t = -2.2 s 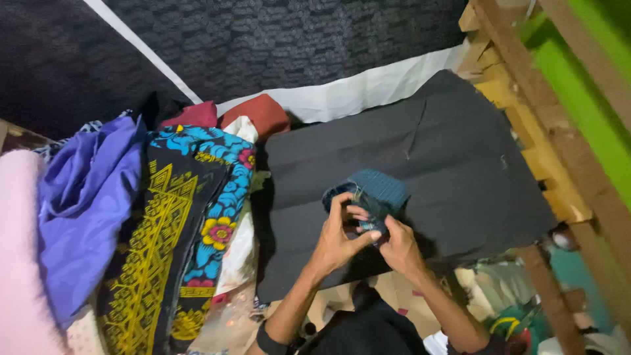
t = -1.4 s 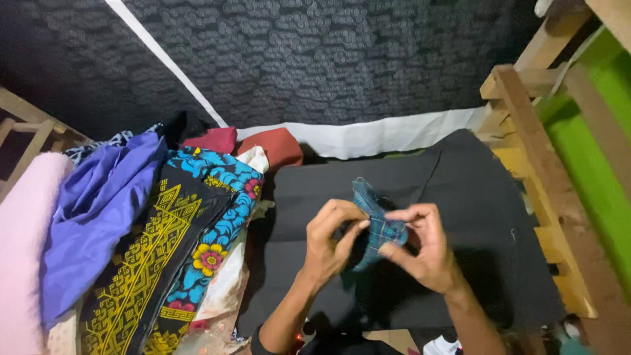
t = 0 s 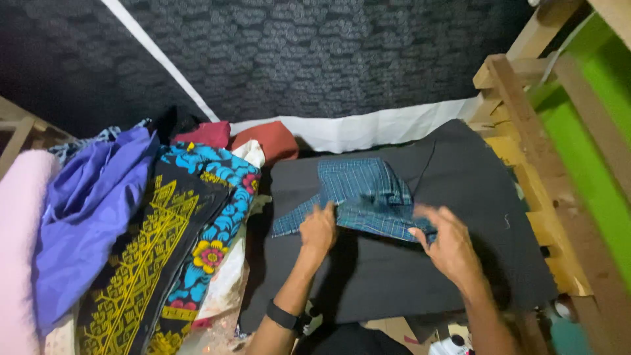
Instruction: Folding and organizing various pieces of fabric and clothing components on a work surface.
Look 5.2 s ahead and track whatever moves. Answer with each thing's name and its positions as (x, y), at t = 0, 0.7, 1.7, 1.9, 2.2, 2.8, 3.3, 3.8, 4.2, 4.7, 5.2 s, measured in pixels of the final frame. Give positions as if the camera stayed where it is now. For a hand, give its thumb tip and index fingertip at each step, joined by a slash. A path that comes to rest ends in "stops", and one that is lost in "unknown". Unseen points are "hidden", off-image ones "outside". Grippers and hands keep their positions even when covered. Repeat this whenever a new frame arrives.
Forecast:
teal plaid fabric piece: (363, 201) (380, 172) (377, 96) (369, 120) (358, 162) (359, 135) (370, 133) (372, 131) (389, 117) (369, 156) (357, 66)
left hand: (332, 218)/(333, 203) (323, 180)/(323, 160) (339, 129)/(350, 104) (322, 143)/(332, 117) (330, 193)/(329, 187) (357, 142)/(356, 135) (327, 130)/(334, 119) (322, 141)/(313, 124) (338, 112)/(342, 96) (335, 144)/(327, 132) (335, 149)/(325, 121)
right hand: (415, 236)/(417, 208) (448, 195)/(444, 193) (415, 131)/(426, 108) (423, 144)/(425, 120) (384, 179)/(398, 170) (379, 145)/(388, 150) (413, 143)/(423, 135) (424, 134)/(436, 117) (457, 133)/(453, 112) (422, 158)/(395, 163) (452, 134)/(438, 120)

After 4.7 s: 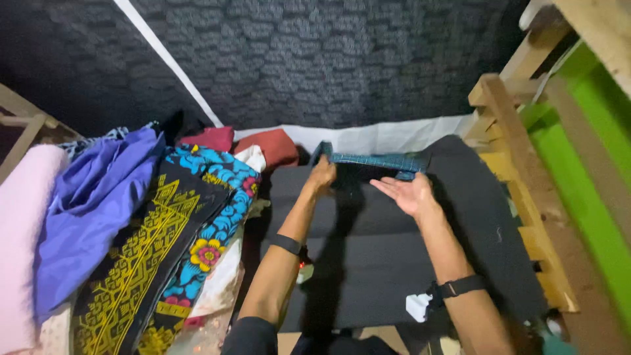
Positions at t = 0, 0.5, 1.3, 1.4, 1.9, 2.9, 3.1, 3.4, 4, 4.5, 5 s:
teal plaid fabric piece: (369, 164) (357, 77) (396, 159) (378, 170) (359, 232) (348, 293) (349, 292) (353, 266) (363, 196) (352, 210) (349, 211)
left hand: (336, 151)/(329, 140) (335, 154)/(326, 128) (317, 165)/(322, 146) (305, 178)/(308, 167) (277, 265)/(275, 250) outside (249, 352)/(248, 344) (253, 281)/(254, 273) (287, 181)/(288, 154) (287, 246)/(274, 232) (271, 232)/(266, 236)
right hand: (421, 166)/(394, 171) (448, 142)/(435, 129) (486, 172)/(494, 152) (474, 189)/(477, 169) (466, 290)/(458, 267) outside outside/(477, 346) (462, 284)/(468, 274) (420, 205)/(449, 168) (418, 256)/(429, 257) (432, 245)/(435, 249)

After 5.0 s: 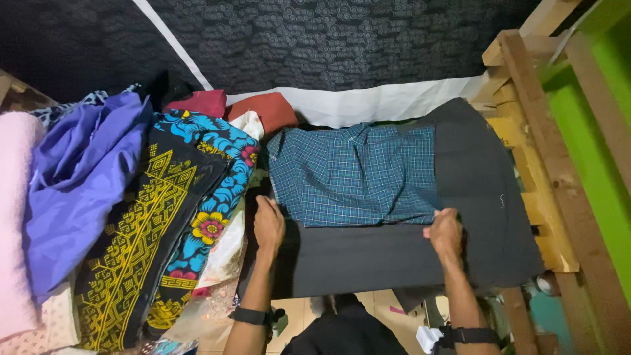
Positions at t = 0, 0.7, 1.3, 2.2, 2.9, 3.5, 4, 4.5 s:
teal plaid fabric piece: (355, 177) (376, 158) (371, 140) (369, 203) (373, 200) (372, 181) (384, 144) (375, 201)
left hand: (274, 199)/(268, 204) (268, 147)/(260, 141) (210, 143)/(195, 139) (254, 237)/(247, 225) (294, 252)/(301, 242) (274, 194)/(275, 188) (216, 148)/(208, 134) (258, 232)/(261, 225)
right hand: (437, 212)/(439, 216) (495, 165)/(496, 160) (525, 155)/(534, 153) (495, 258)/(505, 251) (421, 268)/(426, 245) (481, 221)/(480, 205) (608, 177)/(619, 160) (496, 253)/(490, 238)

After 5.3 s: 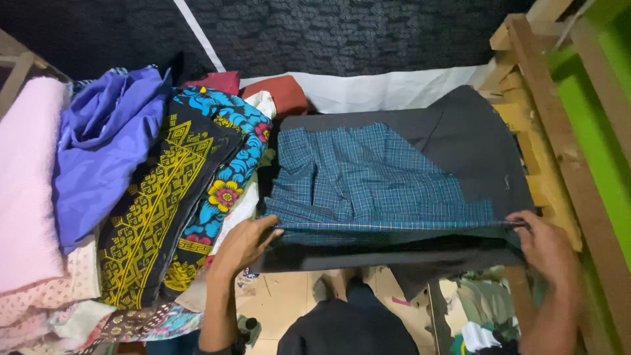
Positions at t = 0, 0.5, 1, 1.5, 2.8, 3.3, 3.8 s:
teal plaid fabric piece: (365, 192) (377, 168) (372, 156) (371, 180) (364, 182) (376, 190) (382, 190)
left hand: (282, 234)/(275, 228) (267, 152)/(266, 148) (334, 208)/(328, 180) (319, 223)/(330, 204) (277, 165)/(263, 146) (339, 227)/(334, 197) (434, 187)/(429, 181)
right hand: (519, 233)/(508, 220) (471, 143)/(470, 136) (421, 196)/(418, 175) (448, 206)/(439, 206) (282, 156)/(270, 128) (410, 215)/(413, 202) (478, 196)/(480, 190)

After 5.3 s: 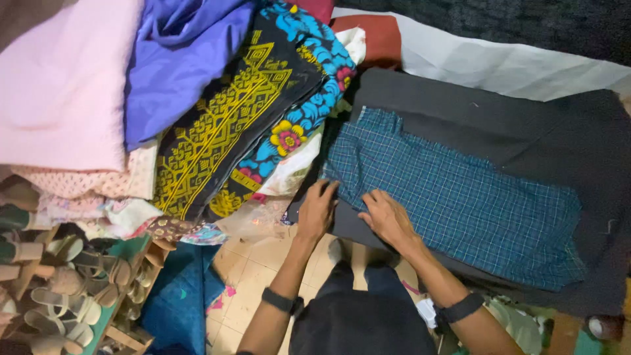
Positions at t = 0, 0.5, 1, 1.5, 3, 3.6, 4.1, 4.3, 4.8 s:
teal plaid fabric piece: (452, 202) (439, 196) (446, 194) (450, 199) (454, 182) (464, 183) (452, 186) (453, 185) (446, 184)
left hand: (333, 198)/(333, 181) (306, 202)/(311, 189) (367, 220)/(366, 194) (371, 216)/(388, 205) (352, 124)/(352, 120) (384, 162)/(371, 132) (354, 191)/(351, 168) (349, 180)/(334, 170) (322, 169)/(321, 156)
right hand: (359, 214)/(363, 197) (365, 219)/(367, 208) (415, 235)/(434, 204) (485, 272)/(485, 255) (576, 198)/(577, 195) (474, 207)/(486, 183) (423, 197)/(438, 170) (380, 189)/(382, 166) (365, 182)/(362, 166)

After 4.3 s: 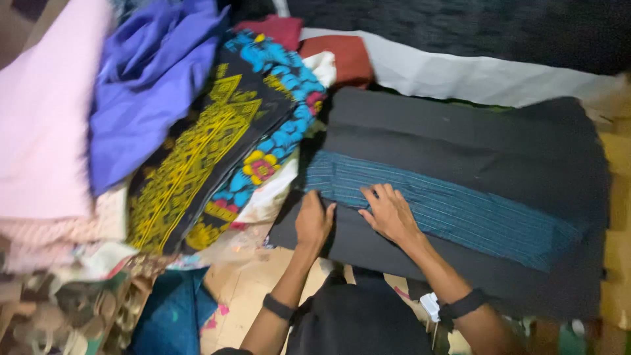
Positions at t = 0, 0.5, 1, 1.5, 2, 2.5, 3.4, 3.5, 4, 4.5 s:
teal plaid fabric piece: (436, 207) (428, 209) (423, 205) (427, 203) (435, 209) (451, 203) (536, 135) (504, 150) (424, 193) (426, 201)
left hand: (333, 204)/(317, 194) (304, 195)/(302, 182) (304, 205)/(302, 183) (378, 231)/(371, 221) (407, 220)/(383, 215) (417, 200)/(420, 202) (478, 121)/(469, 81) (445, 167)/(441, 131) (391, 215)/(382, 193) (384, 234)/(377, 212)
right hand: (363, 214)/(363, 189) (347, 208)/(343, 193) (355, 215)/(350, 202) (439, 203)/(440, 190) (421, 187)/(424, 176) (466, 182)/(461, 173) (567, 158)/(599, 144) (532, 194)/(552, 175) (436, 229)/(459, 216) (429, 249)/(450, 229)

